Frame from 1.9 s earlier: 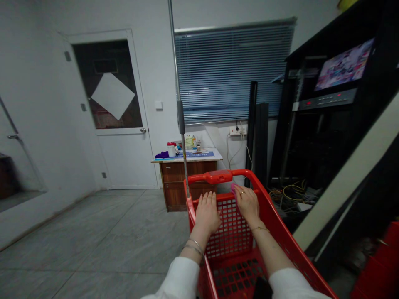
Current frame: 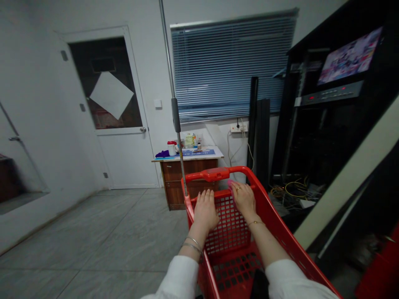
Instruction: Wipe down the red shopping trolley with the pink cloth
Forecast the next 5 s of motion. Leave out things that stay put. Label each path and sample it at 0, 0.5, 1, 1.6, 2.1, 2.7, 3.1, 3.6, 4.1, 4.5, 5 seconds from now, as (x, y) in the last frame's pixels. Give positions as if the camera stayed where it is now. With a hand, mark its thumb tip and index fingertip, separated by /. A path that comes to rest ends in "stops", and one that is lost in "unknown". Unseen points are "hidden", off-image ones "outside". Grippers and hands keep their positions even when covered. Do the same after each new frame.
pink cloth: (231, 184) (233, 185) (231, 193) (233, 185) (234, 185) (225, 185) (224, 185) (230, 187) (240, 194) (230, 193) (221, 188)

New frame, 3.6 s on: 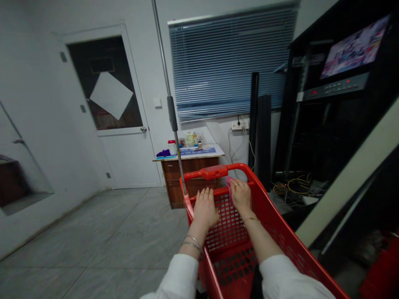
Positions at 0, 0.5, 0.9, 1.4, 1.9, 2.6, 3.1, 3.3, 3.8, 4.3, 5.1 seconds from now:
red shopping trolley: (238, 236) (237, 236) (235, 235) (236, 234) (235, 234) (234, 232) (233, 231) (233, 232) (231, 230) (240, 234) (244, 239)
pink cloth: (229, 184) (239, 191) (230, 190) (220, 186) (231, 187) (226, 188) (219, 185) (229, 182) (233, 195) (217, 265) (219, 267)
left hand: (215, 208)/(212, 189) (215, 208)/(211, 190) (214, 209)/(210, 190) (215, 209)/(211, 190) (215, 208)/(210, 190) (216, 210)/(210, 191) (215, 210)/(209, 190) (216, 210)/(209, 190) (215, 209)/(209, 190) (213, 211)/(209, 191) (209, 217)/(212, 199)
right hand: (226, 184)/(224, 181) (229, 185)/(227, 181) (226, 185)/(223, 182) (223, 186)/(221, 183) (228, 182)/(226, 182) (224, 185)/(223, 183) (222, 187)/(219, 183) (227, 183)/(225, 182) (239, 183)/(234, 185) (220, 257)/(214, 252) (222, 269)/(218, 247)

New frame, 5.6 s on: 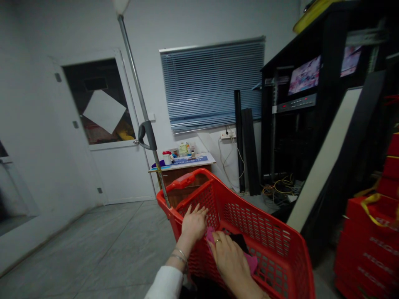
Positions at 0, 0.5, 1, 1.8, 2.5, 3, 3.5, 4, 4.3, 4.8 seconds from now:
red shopping trolley: (228, 234) (214, 228) (200, 225) (197, 227) stops
pink cloth: (228, 248) (240, 238) (244, 228) (230, 227) (226, 226) (214, 227) (212, 225) (218, 225) (215, 224) (221, 228)
left hand: (206, 217)/(210, 210) (204, 219)/(205, 217) (193, 217)/(190, 216) (188, 220)/(186, 215) (188, 221)/(188, 213) stops
right hand: (215, 244)/(212, 235) (223, 231)/(224, 231) (221, 221)/(223, 226) (217, 225)/(217, 225) (214, 228)/(211, 221) (207, 231)/(207, 227) (209, 223)/(211, 215) (212, 229)/(205, 220) (207, 227)/(207, 223) (209, 223)/(212, 221)

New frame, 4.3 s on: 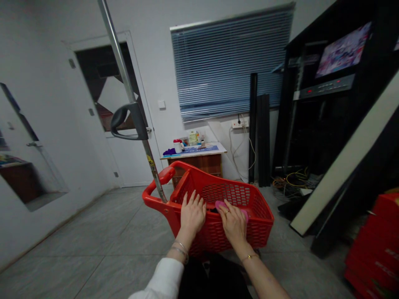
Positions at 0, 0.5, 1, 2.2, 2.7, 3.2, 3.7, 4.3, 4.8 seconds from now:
pink cloth: (229, 208) (236, 213) (241, 212) (225, 210) (225, 209) (224, 209) (221, 210) (235, 210) (237, 210)
left hand: (205, 203)/(205, 199) (205, 203)/(205, 199) (205, 203)/(204, 196) (203, 205)/(201, 194) (202, 204)/(199, 193) stops
right hand: (222, 211)/(222, 207) (224, 207)/(226, 206) (231, 212)/(229, 204) (223, 213)/(221, 205) (220, 210)/(220, 203) (217, 209)/(218, 203) (216, 209)/(215, 203) (225, 210)/(225, 205) (226, 211)/(225, 204)

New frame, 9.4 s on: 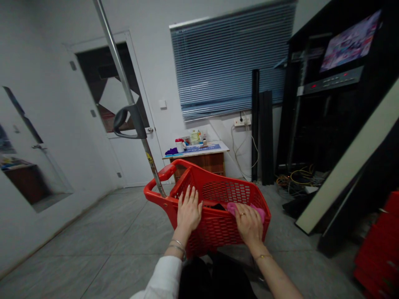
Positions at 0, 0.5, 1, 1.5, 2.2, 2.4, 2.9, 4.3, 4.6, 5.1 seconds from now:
pink cloth: (246, 210) (242, 209) (239, 209) (234, 208) (247, 210) (225, 207) (225, 206) (247, 210) (228, 208) (226, 207)
right hand: (235, 210)/(233, 204) (233, 211)/(231, 203) (230, 210)/(228, 203) (225, 209)/(224, 202) (235, 209)/(234, 203) (218, 207)/(218, 201) (220, 207)/(219, 201) (235, 209)/(234, 202) (222, 210)/(221, 202) (219, 207)/(218, 201)

